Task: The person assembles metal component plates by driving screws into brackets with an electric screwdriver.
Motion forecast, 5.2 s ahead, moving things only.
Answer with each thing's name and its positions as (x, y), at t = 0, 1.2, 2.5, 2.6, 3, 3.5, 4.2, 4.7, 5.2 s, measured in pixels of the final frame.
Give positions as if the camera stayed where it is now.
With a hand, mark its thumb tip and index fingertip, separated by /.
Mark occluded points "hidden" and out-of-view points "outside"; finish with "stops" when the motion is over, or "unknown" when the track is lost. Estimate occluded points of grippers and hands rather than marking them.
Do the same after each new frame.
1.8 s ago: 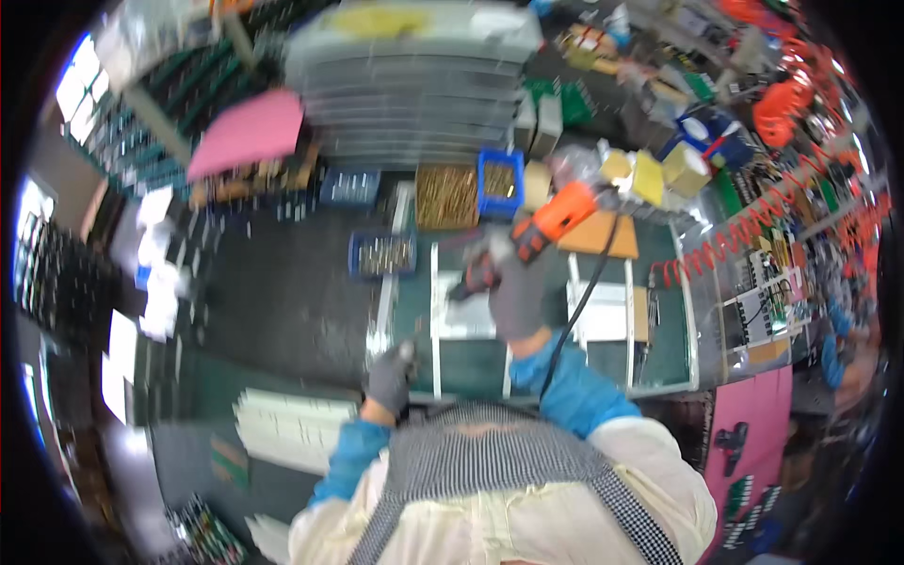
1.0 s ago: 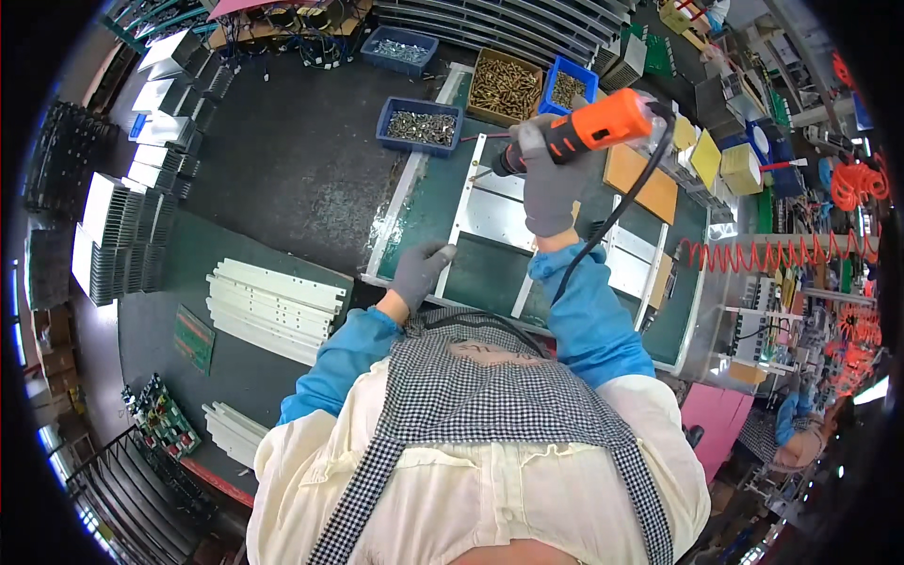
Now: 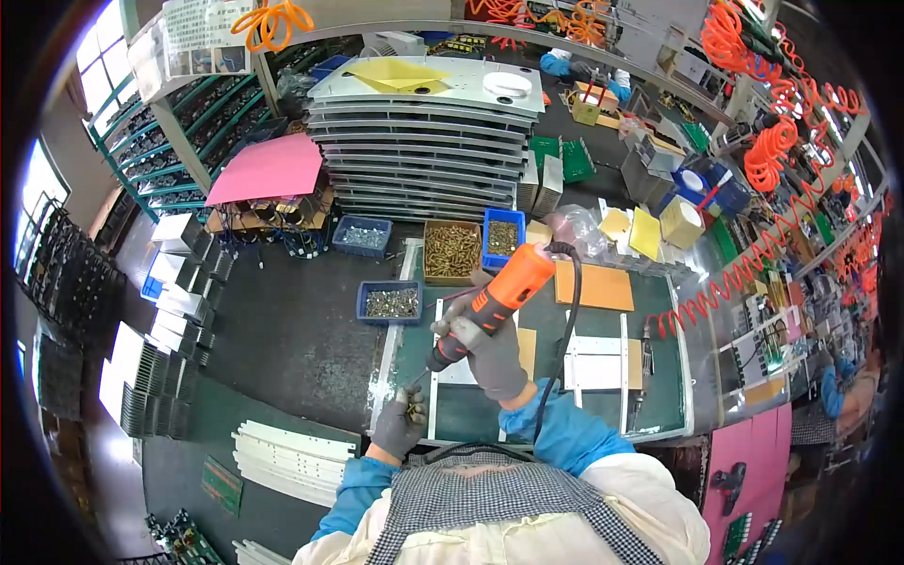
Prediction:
orange and black electric screwdriver: (490, 307) (514, 327) (481, 330) (490, 324) (496, 324) (518, 320) (513, 323) (545, 315) (634, 334)
left hand: (398, 389)/(417, 387) (430, 403)/(441, 403) (417, 400)/(427, 385) (416, 395)/(422, 380) (423, 393)/(435, 384) (417, 393)/(432, 390) (414, 391)/(431, 386) (418, 378)/(433, 374) (409, 395)/(420, 391)
right hand: (452, 323)/(468, 279) (499, 317)/(508, 300) (448, 356)/(464, 300) (466, 334)/(464, 303) (474, 332)/(491, 288) (507, 314)/(513, 287) (510, 308)/(505, 297) (543, 299)/(541, 287) (635, 319)/(642, 298)

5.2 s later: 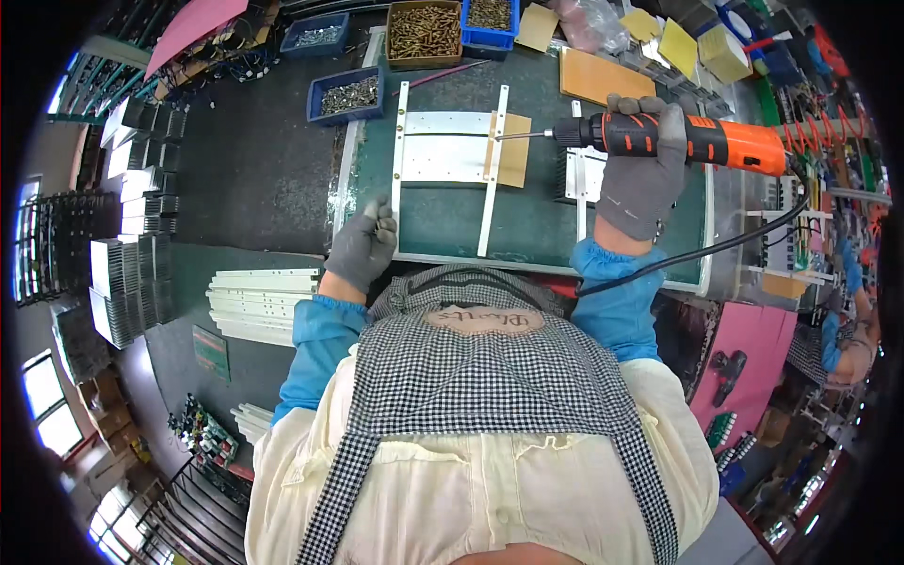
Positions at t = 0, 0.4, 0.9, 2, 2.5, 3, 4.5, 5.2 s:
orange and black electric screwdriver: (667, 138) (751, 209) (758, 243) (756, 239) (766, 270) (769, 333) (682, 239) (680, 156)
handful of brass screws: (381, 226) (426, 250) (507, 260) (540, 272) (533, 276) (504, 295) hidden hidden
left hand: (370, 201)/(387, 196) (421, 222)/(432, 220) (519, 237)/(525, 232) (550, 254)/(555, 252) (542, 254)/(550, 254) (515, 273)/(523, 278) (402, 170)/(379, 173) (413, 187)/(395, 176)
right hand: (670, 116)/(680, 96) (772, 198)/(759, 180) (780, 241)/(773, 216) (780, 234)/(765, 214) (791, 273)/(781, 252) (790, 337)/(782, 321) (686, 233)/(683, 222) (616, 150)/(621, 100)

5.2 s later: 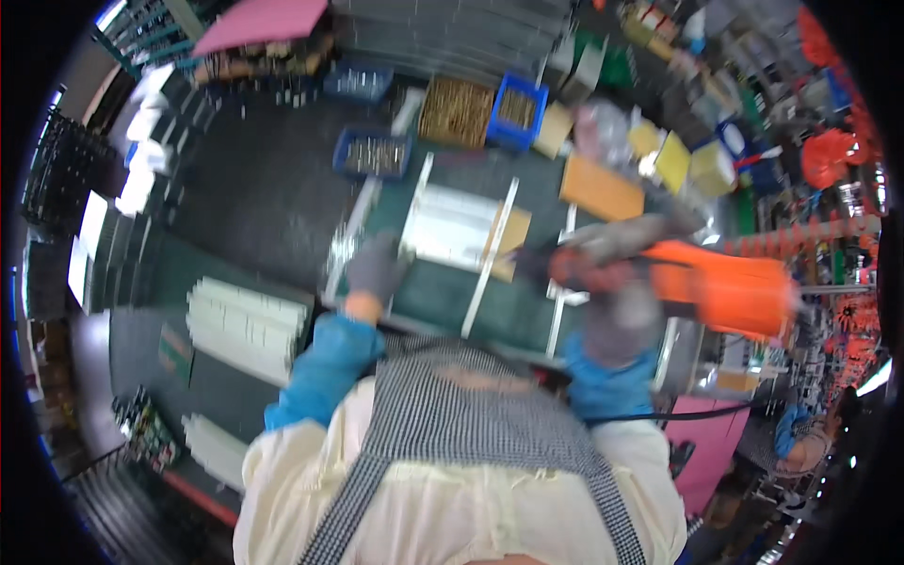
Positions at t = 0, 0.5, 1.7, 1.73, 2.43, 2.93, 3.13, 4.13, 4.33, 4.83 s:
orange and black electric screwdriver: (657, 280) (477, 200) (476, 214) (476, 214) (433, 191) (517, 164) (496, 160) (453, 129) (485, 123) (489, 132)
handful of brass screws: hidden hidden hidden hidden hidden (394, 232) (399, 226) (428, 198) hidden hidden
left hand: (412, 256)/(397, 241) (415, 251)/(409, 243) (417, 250)/(410, 236) (417, 250)/(410, 236) (417, 250)/(410, 237) (389, 213)/(396, 212) (409, 209)/(411, 200) (431, 206)/(429, 196) stops
right hand: (610, 270)/(621, 231) (510, 203)/(481, 136) (443, 208)/(468, 165) (440, 208)/(465, 165) (391, 209)/(404, 165) (489, 145)/(516, 119) (469, 146)/(498, 122) (412, 130)/(434, 117) (439, 119)/(474, 93) (453, 120)/(489, 102)

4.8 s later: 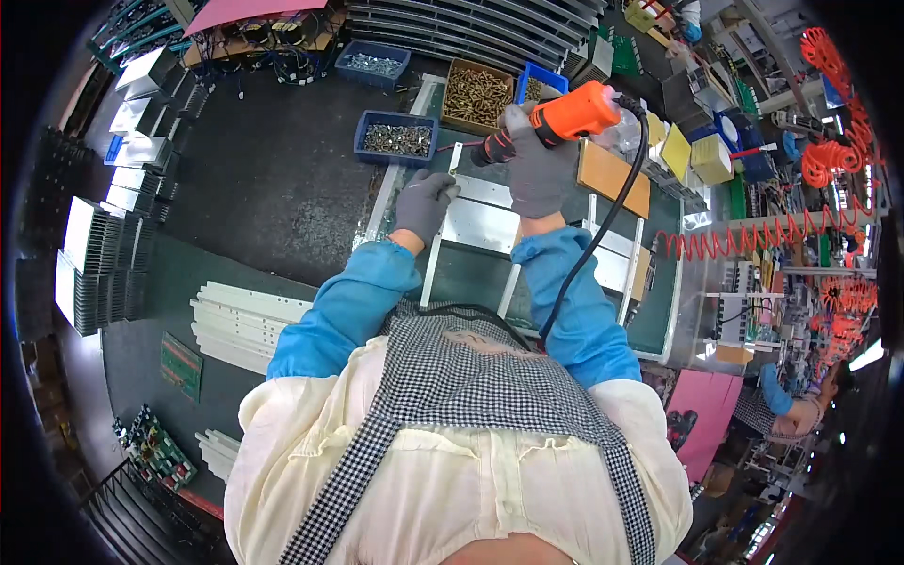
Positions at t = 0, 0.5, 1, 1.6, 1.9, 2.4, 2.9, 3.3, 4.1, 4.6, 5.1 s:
orange and black electric screwdriver: (542, 126) (488, 136) (516, 102) (734, 261) (683, 318) (649, 330) stops
handful of brass screws: hidden hidden hidden (398, 191) (370, 232) hidden hidden hidden hidden hidden hidden
left hand: (455, 189)/(449, 180) (438, 166)/(443, 158) (455, 177)/(449, 164) (397, 166)/(404, 163) (370, 212)/(381, 210) (395, 237)/(396, 249) (410, 244)/(391, 250) (413, 249)/(394, 248) (464, 262)/(447, 255) (489, 281)/(469, 271) (521, 287)/(506, 274)
right hand: (509, 112)/(540, 95) (442, 158)/(455, 117) (471, 103)/(496, 84) (692, 228)/(744, 211) (676, 315)/(676, 294) (644, 333)/(640, 316) (653, 331)/(654, 314) (653, 329)/(653, 311) (665, 310)/(677, 294) (601, 318)/(620, 303) (611, 319)/(606, 307)

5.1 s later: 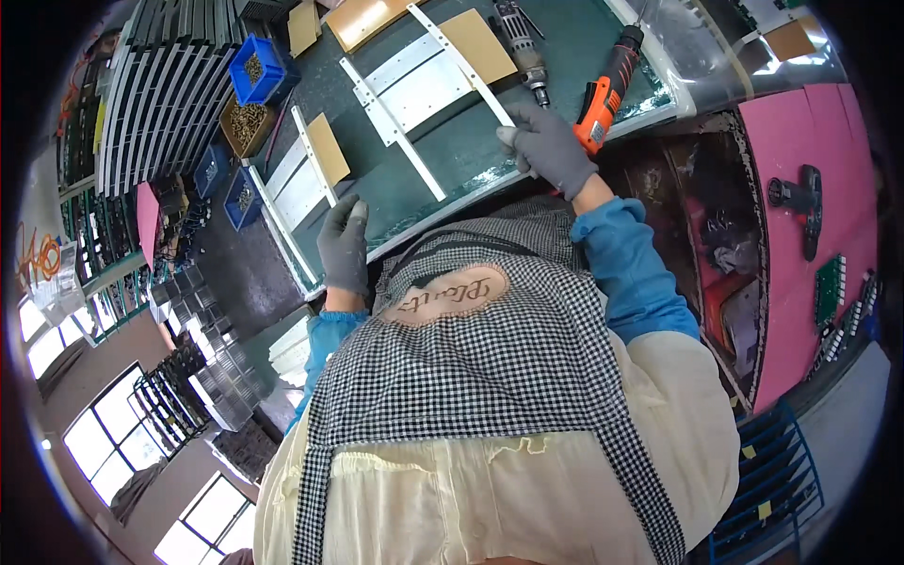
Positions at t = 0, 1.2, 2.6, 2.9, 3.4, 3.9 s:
orange and black electric screwdriver: (609, 90) (619, 92) hidden (189, 186) (287, 151) (339, 102)
handful of brass screws: hidden (380, 222) (329, 255) (319, 261) (353, 257) hidden
left hand: (360, 207)/(356, 201) (363, 206)/(375, 193) (308, 249)/(313, 233) (293, 251)/(307, 232) (329, 240)/(344, 232) (360, 233)/(381, 223)
right hand: (499, 131)/(501, 116) (622, 87)/(605, 66) unknown

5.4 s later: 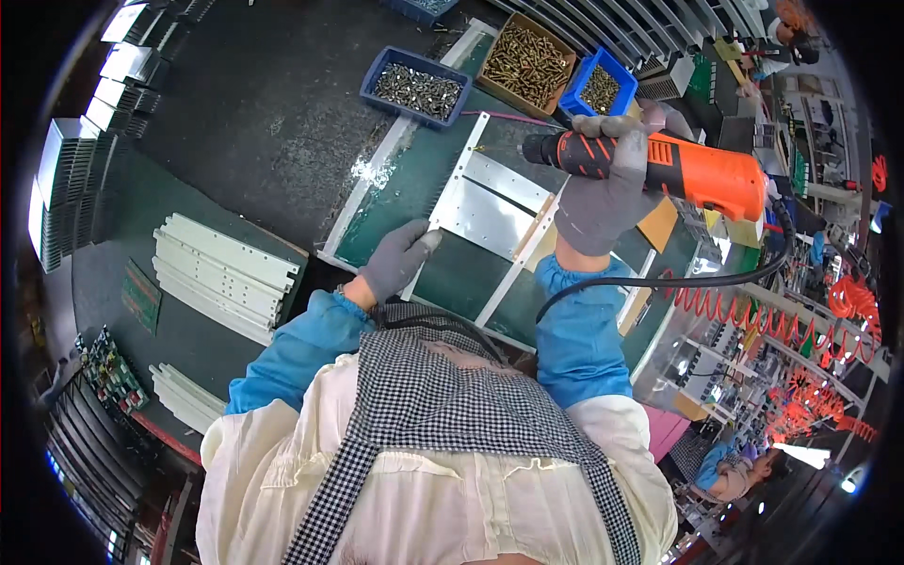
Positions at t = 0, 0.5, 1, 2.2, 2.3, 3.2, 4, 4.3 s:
orange and black electric screwdriver: (647, 162) (619, 140) (609, 124) (623, 243) (624, 244) (647, 202) (597, 164) (567, 126)
left hand: (436, 239)/(438, 238) (434, 239)/(437, 238) (430, 239)/(430, 229) (419, 242)/(434, 231) (420, 243)/(435, 232) (385, 220)/(387, 204) (430, 242)/(425, 236) (430, 242)/(425, 237)
right hand: (626, 134)/(652, 112) (568, 114)/(623, 87) (552, 108)/(604, 67) (620, 239)/(631, 198) (622, 236)/(630, 200) (637, 181)/(634, 175) (542, 143)/(596, 106) (499, 127)/(541, 92)

